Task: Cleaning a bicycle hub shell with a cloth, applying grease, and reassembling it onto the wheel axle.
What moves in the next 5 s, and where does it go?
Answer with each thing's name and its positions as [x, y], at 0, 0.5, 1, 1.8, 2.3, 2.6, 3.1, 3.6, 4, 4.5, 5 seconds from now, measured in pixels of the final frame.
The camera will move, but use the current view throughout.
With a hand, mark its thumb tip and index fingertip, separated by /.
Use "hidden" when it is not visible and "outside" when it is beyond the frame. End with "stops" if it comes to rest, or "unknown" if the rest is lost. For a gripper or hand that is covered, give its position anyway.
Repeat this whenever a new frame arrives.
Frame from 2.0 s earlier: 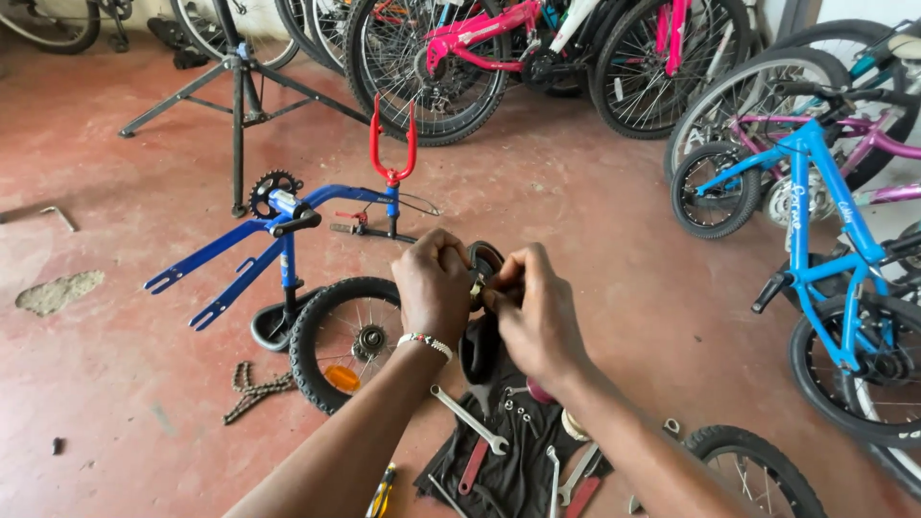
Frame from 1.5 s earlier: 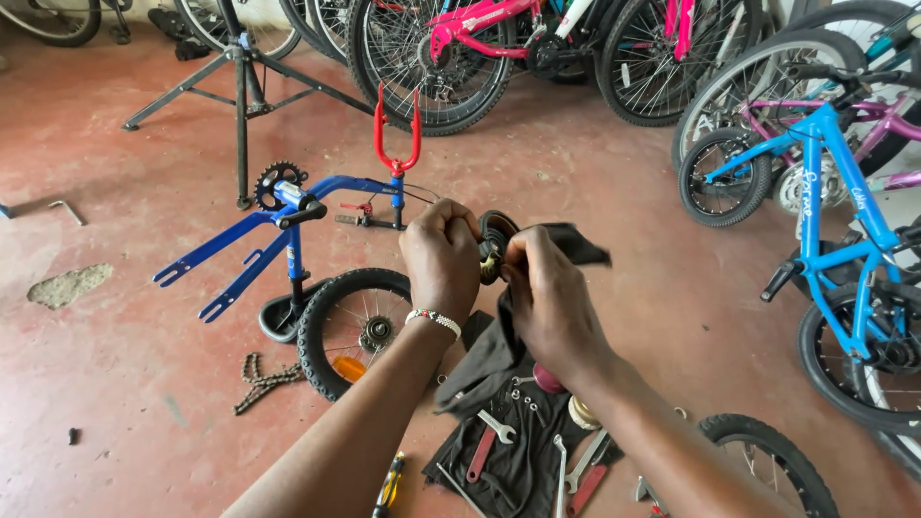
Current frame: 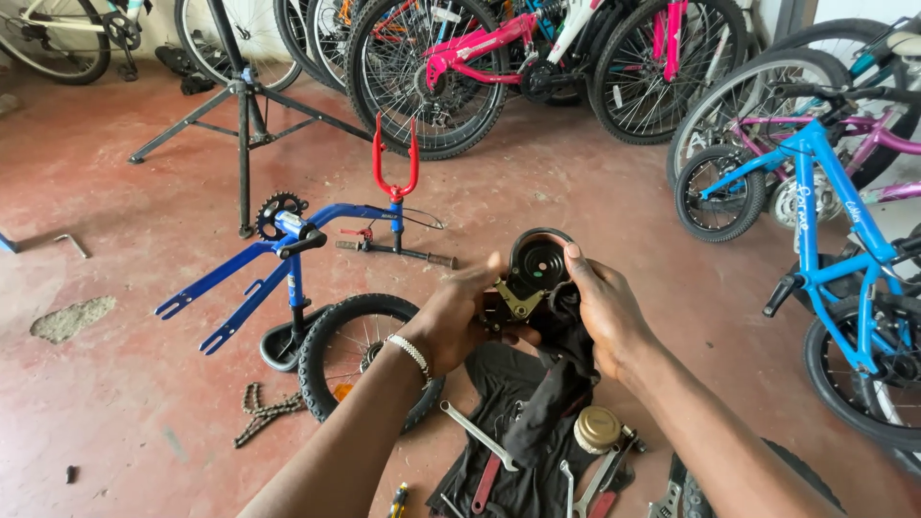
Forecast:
black round brake drum housing with brass lever: [532, 273] [519, 267] [527, 263] [496, 262] [509, 258] [499, 280] [490, 286] [489, 291] [501, 279] [494, 270] [512, 278]
black wiping cloth: [558, 367] [556, 323] [542, 363] [553, 333] [523, 369] [515, 357] [508, 351] [511, 350] [497, 345] [499, 367] [553, 347]
left hand: [495, 253]/[524, 273] [490, 274]/[505, 268] [510, 289]/[516, 271] [463, 256]/[487, 266] [481, 260]/[494, 266] [481, 277]/[491, 282] [475, 272]/[488, 296] [482, 284]/[476, 329] [475, 272]/[474, 302] [466, 265]/[478, 288] [492, 279]/[492, 277]
right hand: [567, 243]/[550, 272] [537, 270]/[554, 256] [516, 294]/[513, 274] [581, 248]/[591, 258] [521, 295]/[504, 287] [518, 299]/[495, 290] [517, 301]/[494, 301] [521, 298]/[497, 288] [525, 310]/[522, 301] [510, 277]/[502, 274] [554, 270]/[548, 293]

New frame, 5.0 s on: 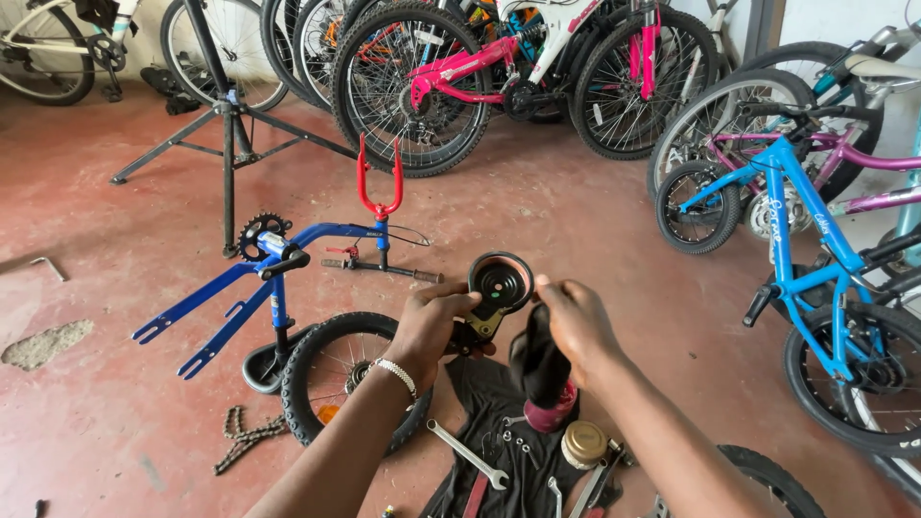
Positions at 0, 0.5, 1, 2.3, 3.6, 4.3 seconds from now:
black round brake drum housing with brass lever: [497, 291] [512, 284] [521, 281] [494, 272] [517, 292] [510, 283]
black wiping cloth: [538, 357] [526, 382] [543, 366] [531, 349] [543, 358] [562, 361]
left hand: [477, 292]/[477, 290] [472, 293]/[478, 301] [468, 310]/[496, 291] [468, 280]/[480, 272] [493, 286]/[491, 317] [457, 293]/[487, 279]
right hand: [538, 281]/[533, 304] [543, 279]/[534, 299] [578, 272]/[571, 299] [535, 275]/[542, 275] [520, 306]/[514, 295] [534, 284]/[525, 285]

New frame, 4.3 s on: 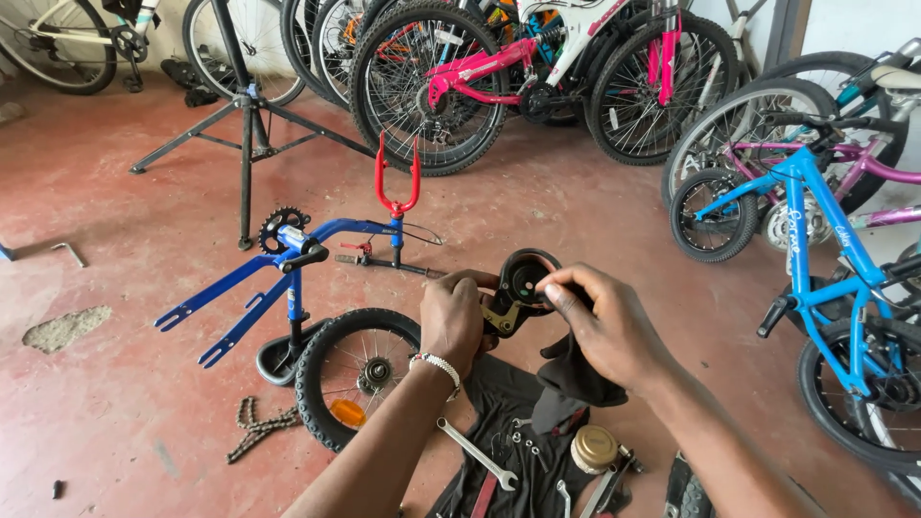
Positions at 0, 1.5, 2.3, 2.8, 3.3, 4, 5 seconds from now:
black round brake drum housing with brass lever: [524, 286] [504, 287] [511, 281] [522, 274] [526, 274] [514, 273] [534, 276]
black wiping cloth: [576, 367] [523, 371] [510, 388] [514, 379] [518, 366] [504, 373] [516, 359]
left hand: [470, 294]/[500, 281] [457, 287]/[488, 286] [466, 277]/[490, 278] [475, 275]/[498, 269] [478, 280]/[501, 273] [467, 283]/[493, 271] [482, 288]/[511, 279]
right hand: [549, 288]/[540, 289] [519, 326]/[498, 295] [505, 327]/[503, 320] [509, 318]/[512, 315] [521, 304]/[529, 302] [514, 313]/[516, 305] [524, 307]/[525, 299]

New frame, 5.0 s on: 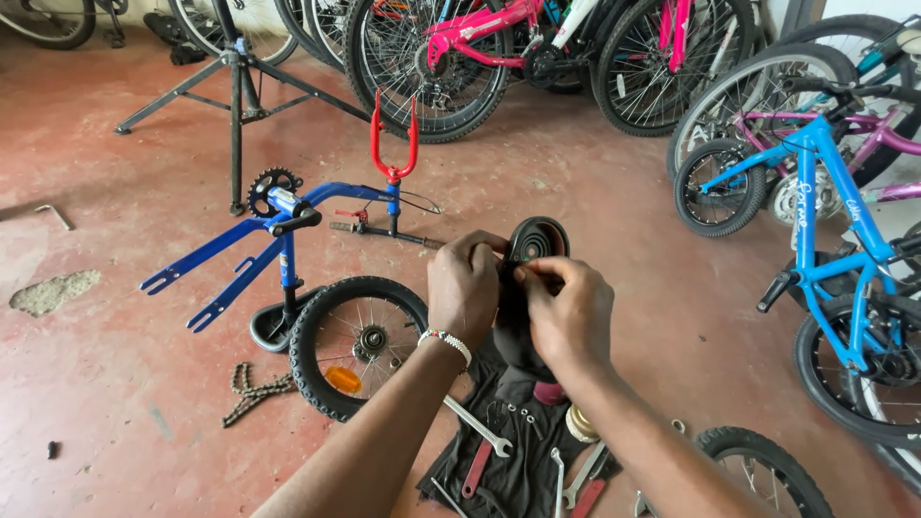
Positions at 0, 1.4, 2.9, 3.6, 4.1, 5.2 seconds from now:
black round brake drum housing with brass lever: [534, 246] [531, 254] [503, 233] [486, 237] [488, 243] [476, 248]
black wiping cloth: [514, 331] [515, 349] [526, 342] [537, 349] [539, 337] [561, 342]
left hand: [480, 258]/[510, 249] [480, 262]/[509, 259] [494, 249]/[500, 230] [492, 254]/[486, 236] [511, 270]/[484, 248] [504, 263]/[480, 249]
right hand: [523, 278]/[524, 270] [509, 287]/[513, 278] [519, 273]/[519, 262] [537, 287]/[540, 280] [537, 277]/[549, 276] [560, 292]/[568, 282]

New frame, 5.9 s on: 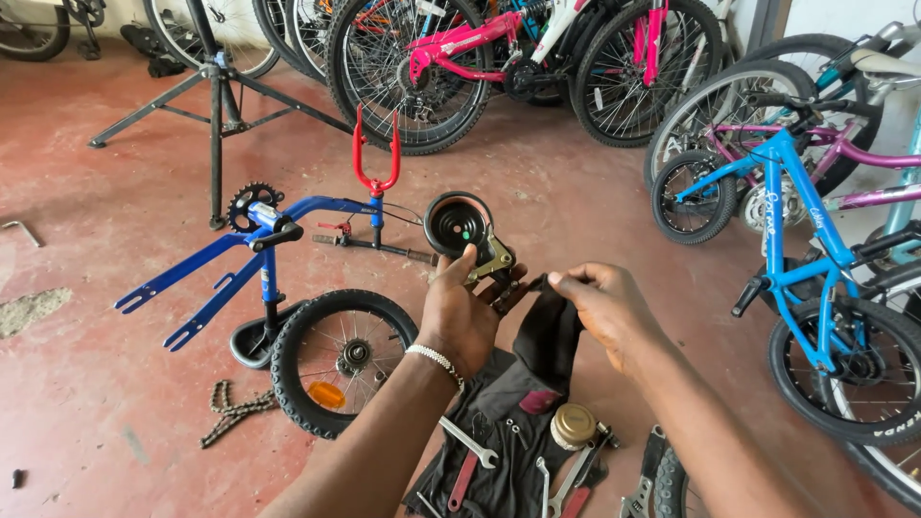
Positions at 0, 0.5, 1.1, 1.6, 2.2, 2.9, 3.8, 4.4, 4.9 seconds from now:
black round brake drum housing with brass lever: [465, 235] [495, 236] [448, 234] [454, 230] [458, 231] [466, 233] [448, 233] [448, 248] [456, 255]
black wiping cloth: [545, 342] [516, 354] [550, 371] [517, 360] [527, 343] [504, 345] [532, 342] [511, 306] [516, 347]
left hand: [471, 249]/[469, 231] [498, 262]/[491, 239] [453, 248]/[448, 235] [461, 237]/[469, 223] [457, 243]/[467, 225] [472, 249]/[463, 246] [449, 241]/[474, 235] [471, 250]/[488, 236] [490, 255]/[509, 248]
right hand: [554, 280]/[556, 288] [525, 289]/[532, 297] [519, 295]/[507, 309] [519, 276]/[515, 274] [560, 263]/[556, 261] [498, 269]/[523, 288] [537, 284]/[530, 285] [512, 265]/[504, 279] [526, 277]/[519, 282]

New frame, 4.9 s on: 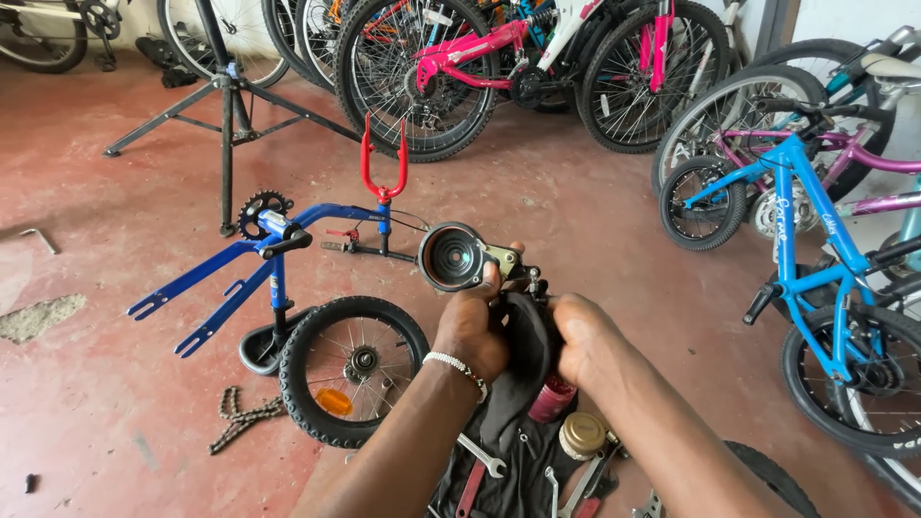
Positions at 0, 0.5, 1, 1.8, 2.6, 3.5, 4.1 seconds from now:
black round brake drum housing with brass lever: [460, 260] [438, 254] [447, 261] [432, 251] [438, 249] [448, 255] [441, 245]
black wiping cloth: [521, 353] [549, 332] [515, 357] [529, 344] [511, 321] [531, 331] [560, 318]
left hand: [495, 260]/[514, 253] [467, 241]/[479, 244] [471, 253]/[480, 270] [456, 234]/[476, 241] [467, 244]/[483, 249] [485, 247]/[497, 256] [465, 248]/[477, 249]
right hand: [530, 282]/[524, 287] [567, 265]/[552, 278] [507, 283]/[528, 303] [520, 275]/[511, 275] [523, 278]/[524, 287] [546, 279]/[536, 282] [577, 239]/[576, 262]

